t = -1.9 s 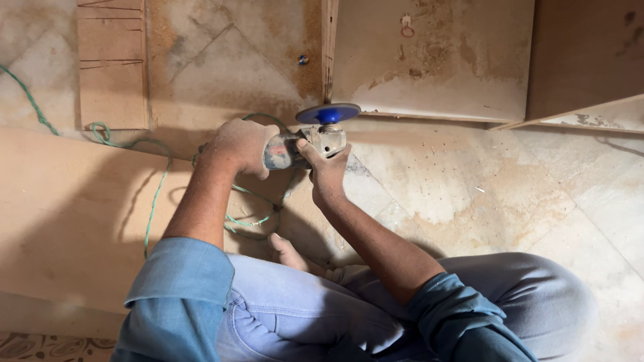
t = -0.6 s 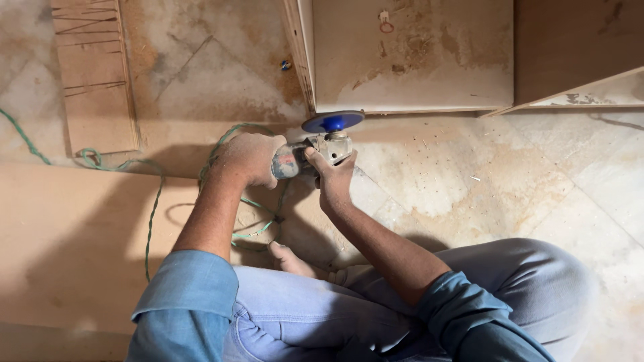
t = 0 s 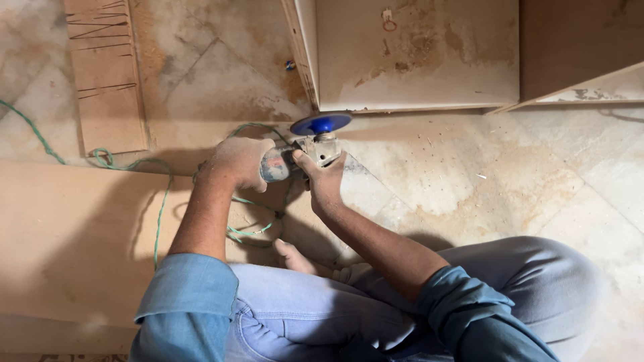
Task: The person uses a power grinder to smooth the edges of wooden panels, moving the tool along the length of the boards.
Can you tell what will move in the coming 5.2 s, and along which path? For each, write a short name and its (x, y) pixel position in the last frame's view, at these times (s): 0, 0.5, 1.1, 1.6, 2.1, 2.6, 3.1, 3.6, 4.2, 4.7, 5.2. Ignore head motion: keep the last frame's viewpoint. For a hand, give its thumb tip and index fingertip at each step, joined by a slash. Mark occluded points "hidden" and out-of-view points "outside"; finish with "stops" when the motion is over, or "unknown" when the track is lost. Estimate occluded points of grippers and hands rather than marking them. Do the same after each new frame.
angle grinder with blue disc: (303, 152) (303, 152) (304, 153) (295, 153) (288, 154) (281, 146) (299, 150) (297, 151) (320, 151) stops
left hand: (258, 189)/(263, 160) (260, 191)/(264, 162) (262, 192)/(264, 160) (253, 196)/(255, 165) (243, 196)/(247, 165) (235, 188)/(239, 151) (256, 187)/(259, 154) (254, 192)/(257, 155) (282, 192)/(284, 159) stops
right hand: (298, 152)/(323, 145) (299, 153)/(322, 145) (299, 153)/(324, 146) (289, 156)/(312, 148) (282, 158)/(307, 150) (272, 151)/(301, 139) (293, 152)/(318, 143) (290, 156)/(315, 144) (314, 154)/(338, 143) (315, 153)/(339, 144) (311, 157)/(335, 148)

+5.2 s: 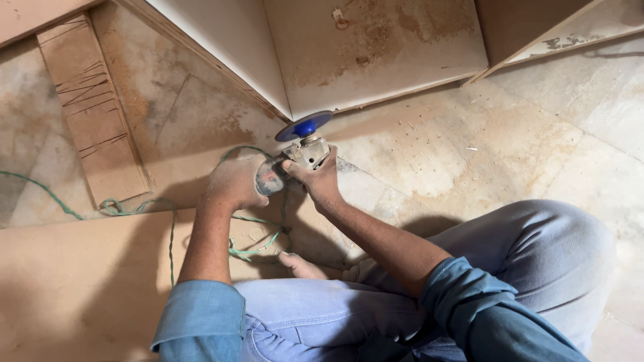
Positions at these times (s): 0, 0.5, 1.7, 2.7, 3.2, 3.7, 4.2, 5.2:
angle grinder with blue disc: (294, 156) (310, 149) (325, 142) (354, 128) (350, 131) (337, 137) (338, 137) (377, 122)
left hand: (264, 202)/(260, 171) (276, 193)/(273, 162) (292, 187)/(287, 157) (322, 170)/(316, 139) (320, 171)/(310, 144) (313, 178)/(302, 150) (315, 178)/(304, 148) (347, 166)/(337, 137)
right hand: (287, 164)/(313, 149) (302, 153)/(329, 138) (316, 147)/(341, 132) (349, 131)/(366, 116) (342, 135)/(365, 118) (332, 142)/(357, 124) (332, 143)/(356, 128) (369, 126)/(385, 112)

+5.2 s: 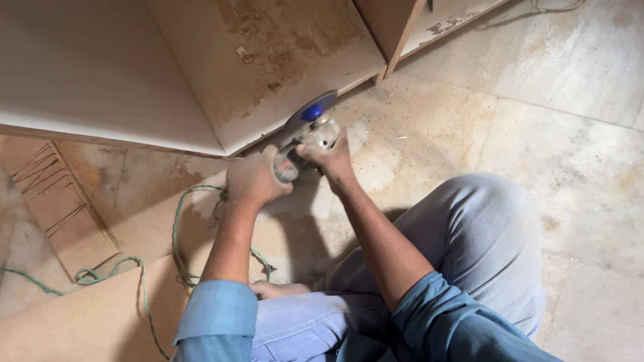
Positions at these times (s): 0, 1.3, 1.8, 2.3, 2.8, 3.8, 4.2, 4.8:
angle grinder with blue disc: (307, 141) (300, 145) (297, 150) (288, 154) (258, 177) (199, 219) (249, 195) (248, 184)
left hand: (289, 188)/(273, 163) (281, 193)/(265, 169) (279, 196)/(263, 171) (270, 202)/(255, 176) (242, 223)/(225, 199) (189, 271)/(171, 243) (228, 235)/(215, 211) (223, 226)/(214, 201)
right hand: (298, 147)/(314, 129) (294, 151)/(311, 134) (290, 155)/(304, 135) (280, 157)/(300, 140) (249, 182)/(270, 163) (192, 227)/(216, 204) (244, 200)/(261, 179) (244, 187)/(263, 169)

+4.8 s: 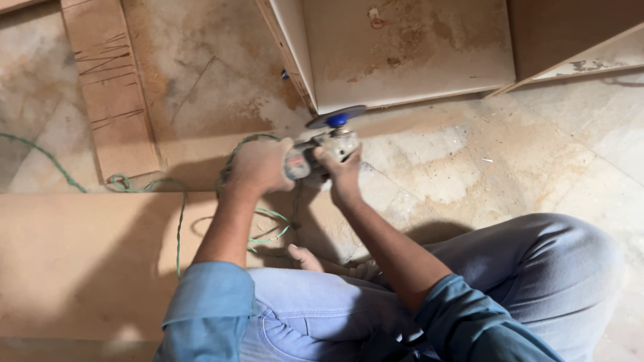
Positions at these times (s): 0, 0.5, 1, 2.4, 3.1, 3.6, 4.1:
angle grinder with blue disc: (322, 148) (329, 147) (416, 123) (465, 118) (366, 145) (421, 136) (479, 110)
left hand: (286, 183)/(284, 155) (302, 188)/(294, 158) (376, 163)/(372, 131) (432, 159)/(426, 129) (341, 188)/(331, 159) (394, 177)/(385, 147) (447, 142)/(447, 113)
right hand: (318, 150)/(338, 136) (322, 150)/(344, 136) (409, 126)/(431, 108) (467, 116)/(492, 106) (360, 144)/(394, 128) (417, 136)/(446, 129) (484, 106)/(495, 99)

